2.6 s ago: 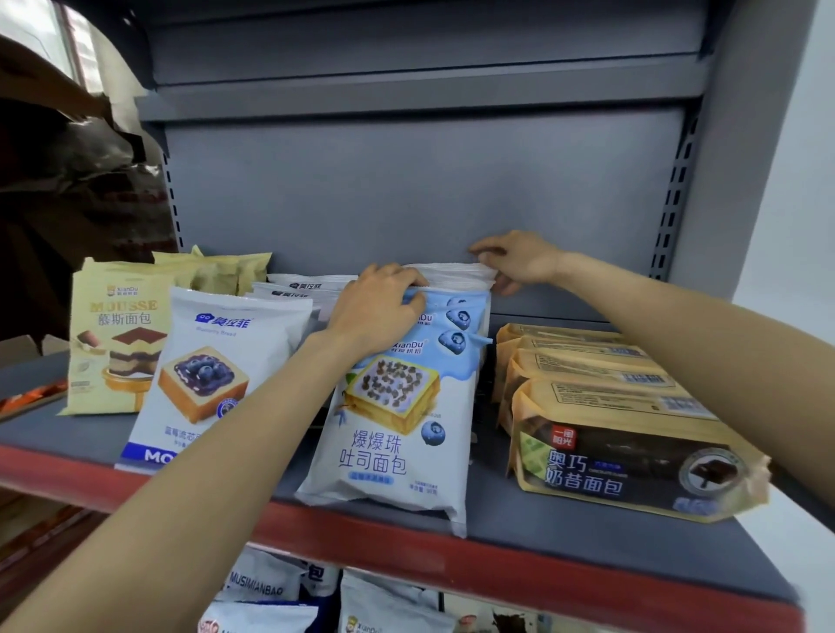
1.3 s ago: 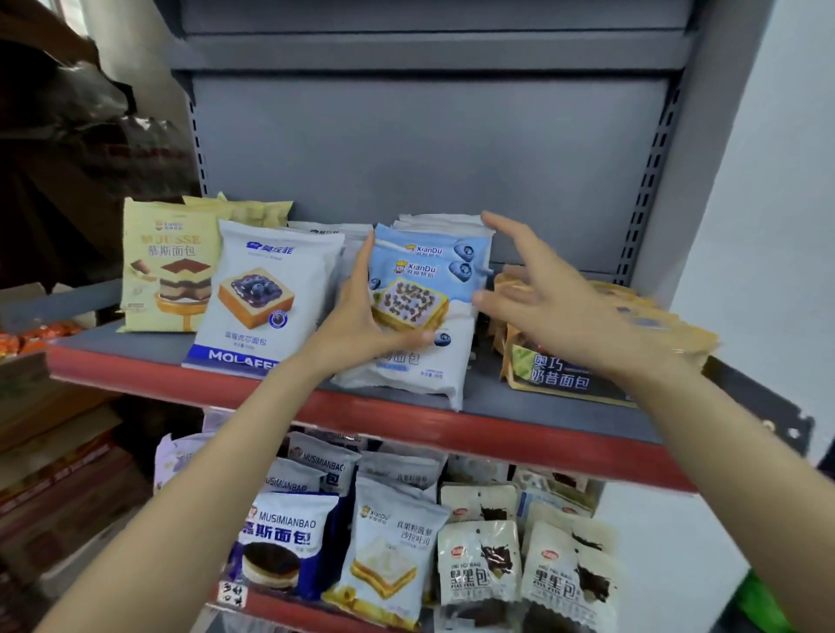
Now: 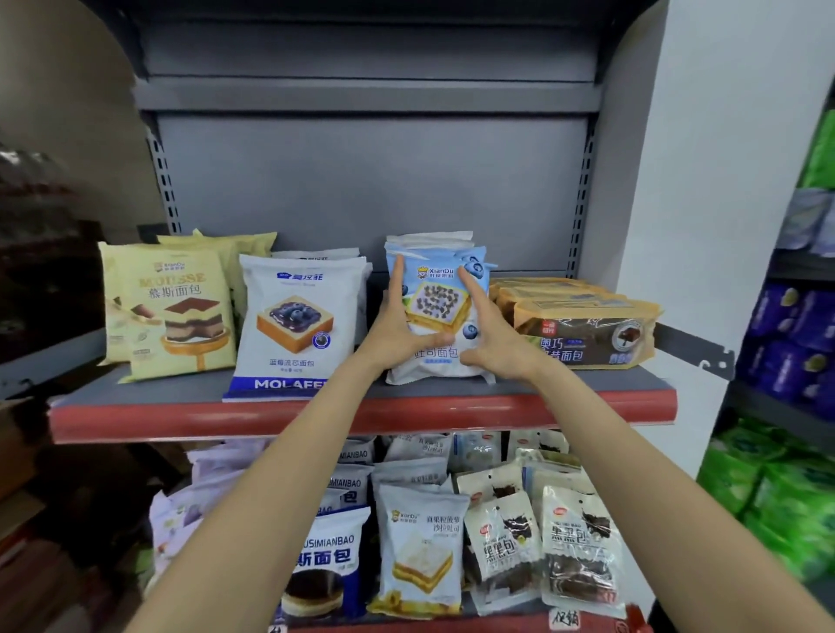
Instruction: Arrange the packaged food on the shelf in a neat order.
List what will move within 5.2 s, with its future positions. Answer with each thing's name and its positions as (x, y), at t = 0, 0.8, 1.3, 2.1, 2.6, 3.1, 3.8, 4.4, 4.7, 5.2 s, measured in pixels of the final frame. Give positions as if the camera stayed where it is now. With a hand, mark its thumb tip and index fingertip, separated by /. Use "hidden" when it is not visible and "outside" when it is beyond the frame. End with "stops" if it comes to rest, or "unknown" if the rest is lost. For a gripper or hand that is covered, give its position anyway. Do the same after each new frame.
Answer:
white Molafei blueberry bread packet: (317, 252) (317, 252) (317, 252) (317, 252) (317, 252) (317, 252) (298, 255) (315, 251) (310, 249) (305, 245)
left hand: (453, 344)/(399, 260) (295, 409)/(304, 391) (219, 360)/(178, 306) (296, 357)/(226, 243) (298, 366)/(317, 270) (297, 363)/(318, 262) (283, 356)/(300, 263) (296, 351)/(309, 259) stops
right hand: (458, 355)/(455, 267) (445, 390)/(427, 369) (304, 355)/(340, 290) (300, 323)/(311, 273) (321, 250)/(316, 246) (323, 262)/(327, 270) (306, 250)/(308, 252) (320, 238)/(318, 241) (298, 233)/(300, 231) (317, 249)/(308, 246)

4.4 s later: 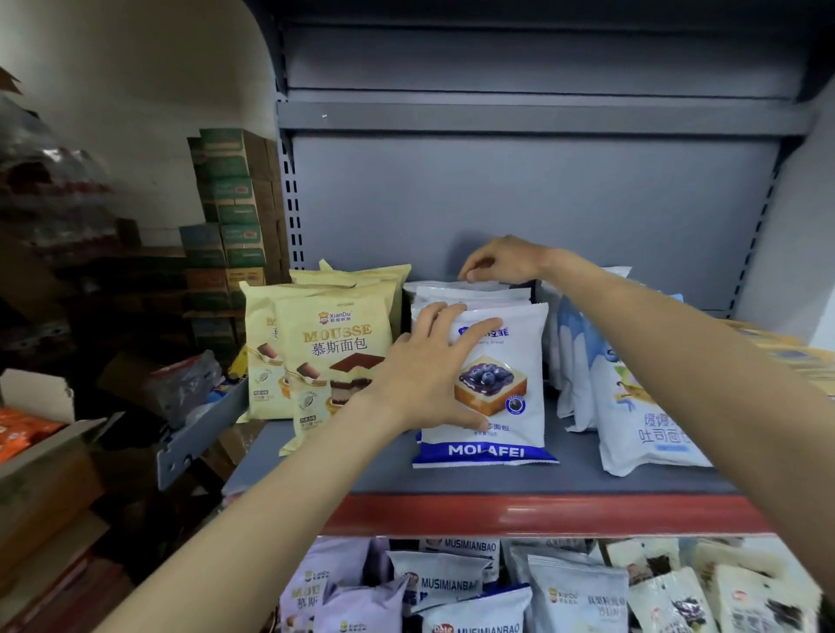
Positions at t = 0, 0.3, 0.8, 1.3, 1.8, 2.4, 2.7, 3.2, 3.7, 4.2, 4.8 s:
left hand: (490, 424)/(499, 312) (490, 420)/(497, 309) (489, 419)/(502, 311) (509, 402)/(479, 284) (489, 390)/(413, 298) (492, 388)/(405, 299) (503, 400)/(412, 294) (491, 405)/(406, 290) (474, 413)/(395, 312) (443, 425)/(418, 335) (197, 383)/(170, 316)
right hand: (469, 274)/(461, 276) (442, 267)/(436, 263) (456, 283)/(445, 280) (527, 248)/(541, 218) (488, 344)/(500, 311) (480, 371)/(534, 301) unknown

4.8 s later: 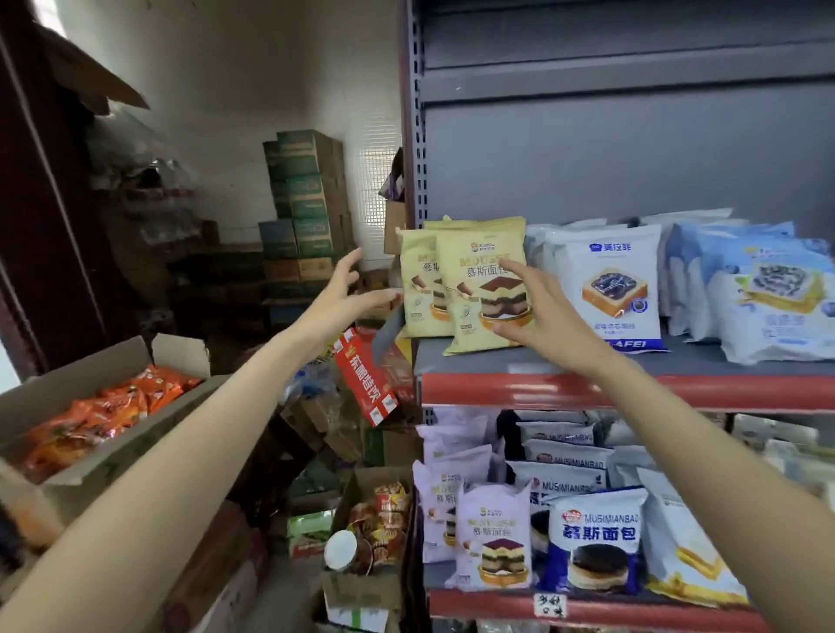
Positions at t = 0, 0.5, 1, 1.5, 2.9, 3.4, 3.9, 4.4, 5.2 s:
yellow mousse bread packet: (485, 287) (461, 288) (475, 289) (474, 294) (475, 294) (474, 291) (468, 286) (471, 282) (421, 300)
yellow mousse bread packet: (420, 283) (448, 226) (464, 228) (465, 237) (467, 251) (472, 251) (456, 244) stops
left hand: (399, 288)/(363, 247) (449, 292)/(403, 231) (463, 296)/(417, 212) (458, 260)/(436, 199) (462, 270)/(436, 206) (463, 268)/(427, 204) (449, 315)/(435, 254) (452, 307)/(443, 258) (361, 359)/(378, 359)
right hand: (498, 323)/(500, 261) (443, 324)/(469, 252) (464, 249)/(495, 212) (490, 204)/(485, 202) (467, 225)/(463, 213) (468, 213)/(462, 210) (481, 318)/(484, 246) (481, 331)/(474, 242) (492, 397)/(495, 383)

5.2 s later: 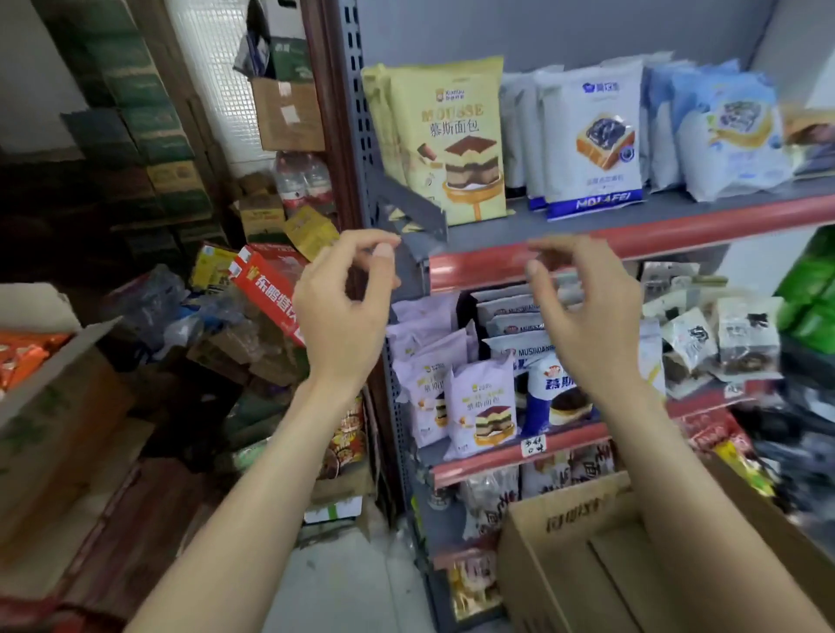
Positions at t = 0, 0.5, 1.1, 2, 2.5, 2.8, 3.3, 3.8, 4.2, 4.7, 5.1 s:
purple mousse bread packet: (481, 407) (481, 407) (471, 406) (458, 408) stops
purple mousse bread packet: (428, 381) (428, 381) (426, 379) (439, 360) (439, 363) (440, 360) stops
left hand: (378, 237)/(395, 236) (408, 436)/(374, 399) (455, 403)/(394, 372) (461, 402)/(400, 373) (451, 385)/(394, 353) (456, 382)/(401, 349) (394, 332)/(392, 325) (400, 325)/(415, 328) (413, 328)/(404, 320) (428, 348)/(402, 329) (433, 348)/(403, 327)
right hand: (538, 258)/(534, 243) (492, 447)/(511, 406) (469, 416)/(474, 371) (445, 337)/(438, 329) (434, 334)/(429, 339) (433, 338)/(439, 339) (440, 313)/(427, 307) (426, 292)/(423, 301) (413, 295)/(411, 307) (443, 345)/(430, 310) (446, 359)/(427, 312)

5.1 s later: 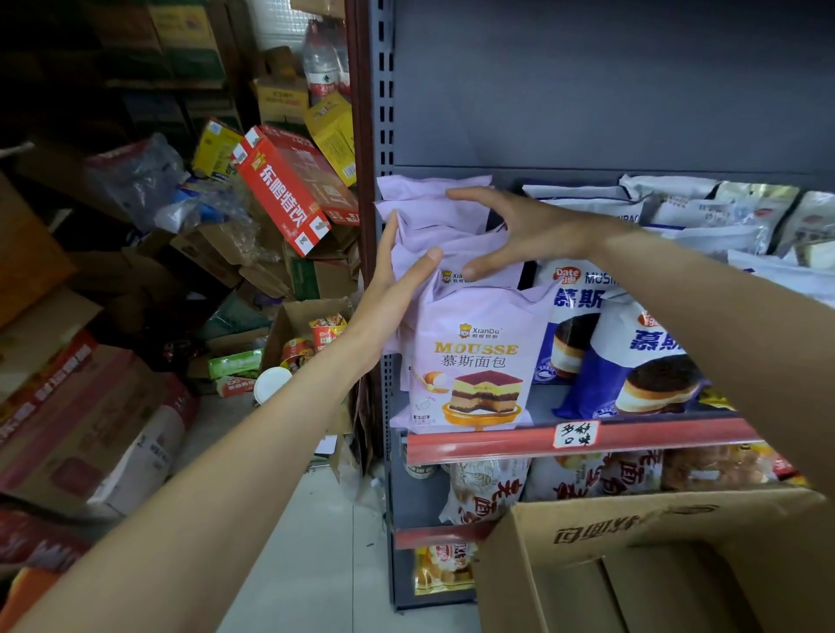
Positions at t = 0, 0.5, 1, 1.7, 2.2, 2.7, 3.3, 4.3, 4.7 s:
purple mousse bread packet: (476, 356) (476, 356) (457, 350) stops
blue and white Musimianbao packet: (646, 359) (646, 359) (646, 359) (646, 359) (646, 359) (657, 343) (630, 343) stops
blue and white Musimianbao packet: (574, 307) (574, 307) (574, 307) (574, 307) (574, 307) (601, 279) (620, 265) (654, 269) (639, 268)
blue and white Musimianbao packet: hidden hidden (609, 230) (609, 230) (609, 230) (609, 230) (609, 230) (604, 245) (581, 237)
blue and white Musimianbao packet: hidden hidden (591, 209) (591, 209) (591, 209) (591, 209) (591, 209) (591, 209) (570, 209)
left hand: (443, 242)/(400, 205) (409, 274)/(368, 248) (449, 379)/(398, 302) (442, 370)/(389, 304) (689, 392)/(650, 323) (671, 351)/(554, 277) (653, 350)/(549, 281) (689, 354)/(610, 264) (667, 350)/(624, 254)
right hand: (461, 270)/(447, 191) (549, 213)/(539, 188) (461, 376)/(508, 297) (526, 388)/(551, 317) (796, 404)/(818, 326) (688, 367)/(732, 280) (725, 349)/(737, 263) (590, 241)/(577, 230) (579, 210)/(565, 199)

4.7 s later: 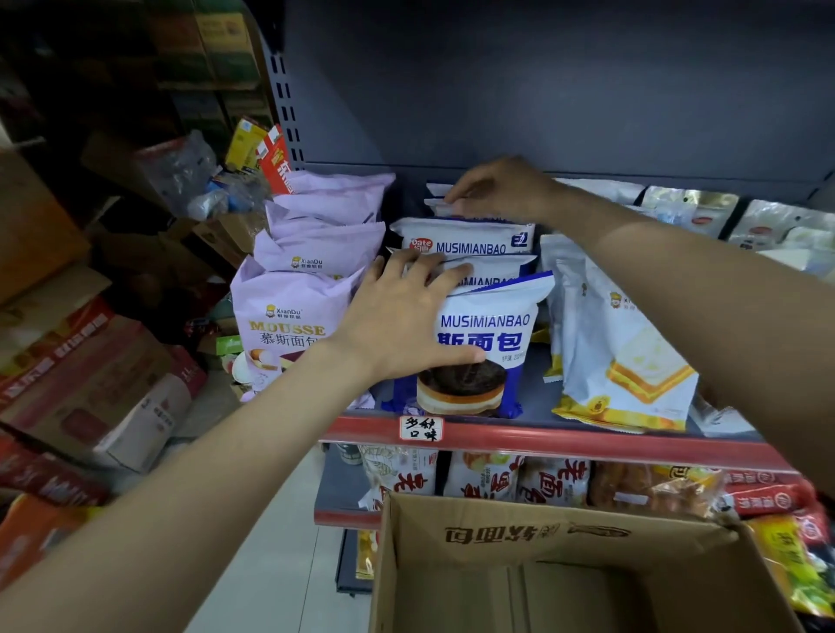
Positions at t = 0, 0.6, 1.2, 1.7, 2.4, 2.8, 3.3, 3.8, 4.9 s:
blue and white Musimianbao packet: (472, 346) (470, 349) (469, 348) (464, 347) (464, 347) (464, 347) (464, 347) (460, 341) (495, 363)
blue and white Musimianbao packet: (485, 270) (481, 270) (482, 268) (501, 263) (495, 265) (494, 262) (494, 262) (461, 259) (506, 277)
blue and white Musimianbao packet: (463, 239) (463, 239) (463, 239) (484, 233) (490, 240) (494, 234) (483, 236) stops
blue and white Musimianbao packet: (450, 209) (471, 210) (455, 209) (455, 209) (446, 211) (446, 209) (474, 212) stops
blue and white Musimianbao packet: (441, 189) (441, 189) (456, 190) (448, 183) (469, 195) stops
left hand: (487, 352)/(469, 255) (484, 350)/(466, 253) (484, 347)/(464, 253) (481, 232)/(453, 200) (473, 248)/(460, 223) (478, 243)/(482, 210) (460, 207)/(467, 182) (450, 387)/(384, 283) (498, 418)/(468, 355)
right hand: (453, 210)/(447, 199) (468, 211)/(463, 199) (475, 189)/(474, 174) (469, 176)/(467, 169) (461, 213)/(460, 200) (466, 205)/(464, 196) (557, 229)/(569, 185) (461, 366)/(511, 290) (614, 435)/(591, 381)

